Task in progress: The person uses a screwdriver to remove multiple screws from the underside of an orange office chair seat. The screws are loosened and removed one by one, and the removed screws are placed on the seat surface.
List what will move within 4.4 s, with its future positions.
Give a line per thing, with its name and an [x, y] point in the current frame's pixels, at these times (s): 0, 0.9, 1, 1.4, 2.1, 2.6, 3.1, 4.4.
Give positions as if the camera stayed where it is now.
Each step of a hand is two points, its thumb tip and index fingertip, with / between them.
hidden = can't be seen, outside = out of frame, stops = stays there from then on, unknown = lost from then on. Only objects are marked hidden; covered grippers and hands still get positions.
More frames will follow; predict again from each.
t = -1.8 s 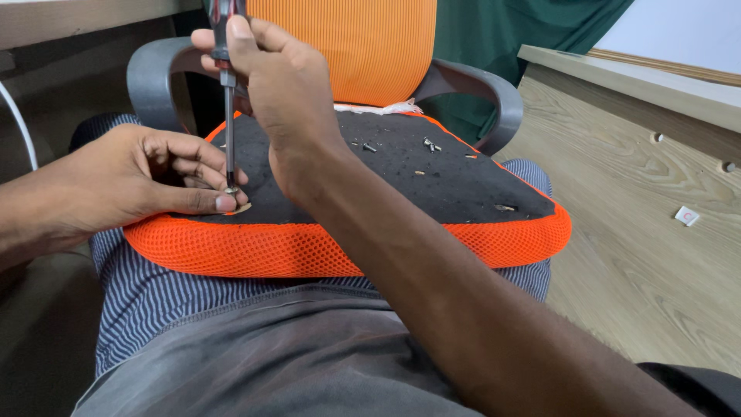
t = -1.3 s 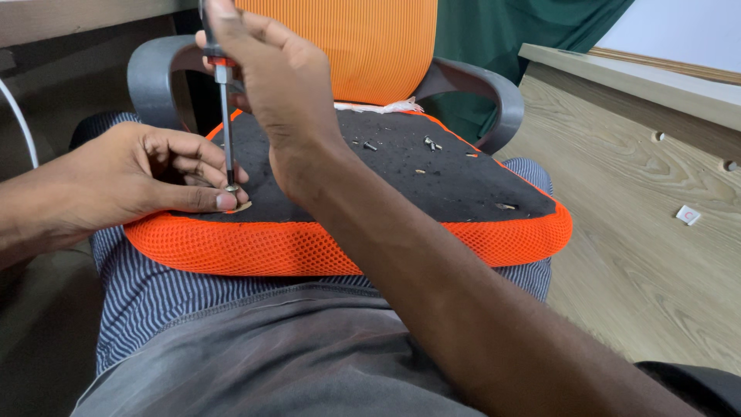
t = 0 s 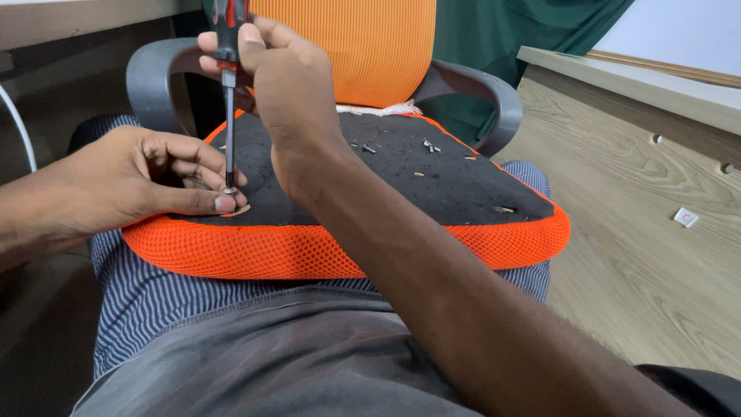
right hand: [231, 10]/[213, 16] [218, 0]/[202, 17] outside/[200, 20] [225, 9]/[201, 21] [214, 18]/[200, 21] [211, 20]/[201, 24] [217, 16]/[205, 22] [219, 20]/[209, 25]

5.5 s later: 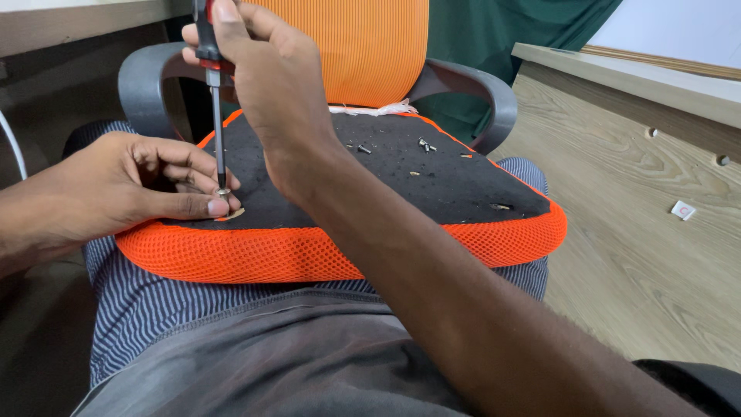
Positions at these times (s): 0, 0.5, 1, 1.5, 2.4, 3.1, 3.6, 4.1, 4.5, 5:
right hand: outside/[194, 10] [202, 12]/[186, 25] [198, 10]/[187, 27] [198, 21]/[189, 24] [206, 11]/[189, 24] [199, 12]/[189, 17] [203, 10]/[196, 12] [196, 19]/[191, 20] [198, 18]/[191, 15] [216, 24]/[194, 21]

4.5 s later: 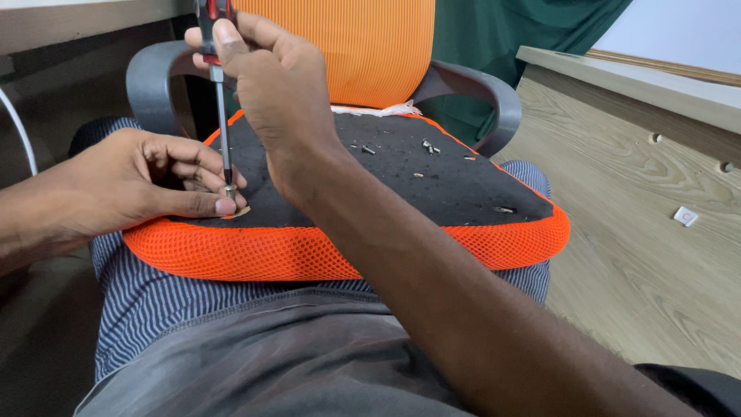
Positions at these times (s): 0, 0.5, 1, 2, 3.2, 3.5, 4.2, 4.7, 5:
right hand: [209, 18]/[202, 15] [227, 24]/[205, 20] [210, 19]/[199, 16] [206, 5]/[198, 10] [201, 23]/[202, 24] [218, 6]/[207, 21] [218, 17]/[213, 17] [212, 17]/[207, 21] outside/[201, 17]

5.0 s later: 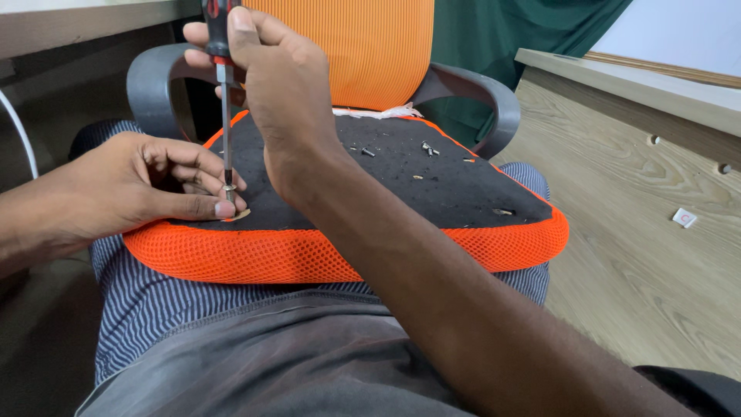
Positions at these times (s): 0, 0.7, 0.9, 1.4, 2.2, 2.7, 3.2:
right hand: [223, 1]/[202, 20] [209, 20]/[201, 21] outside/[195, 11] [216, 13]/[201, 8] [206, 18]/[192, 13] [209, 17]/[203, 27] [219, 21]/[206, 24]

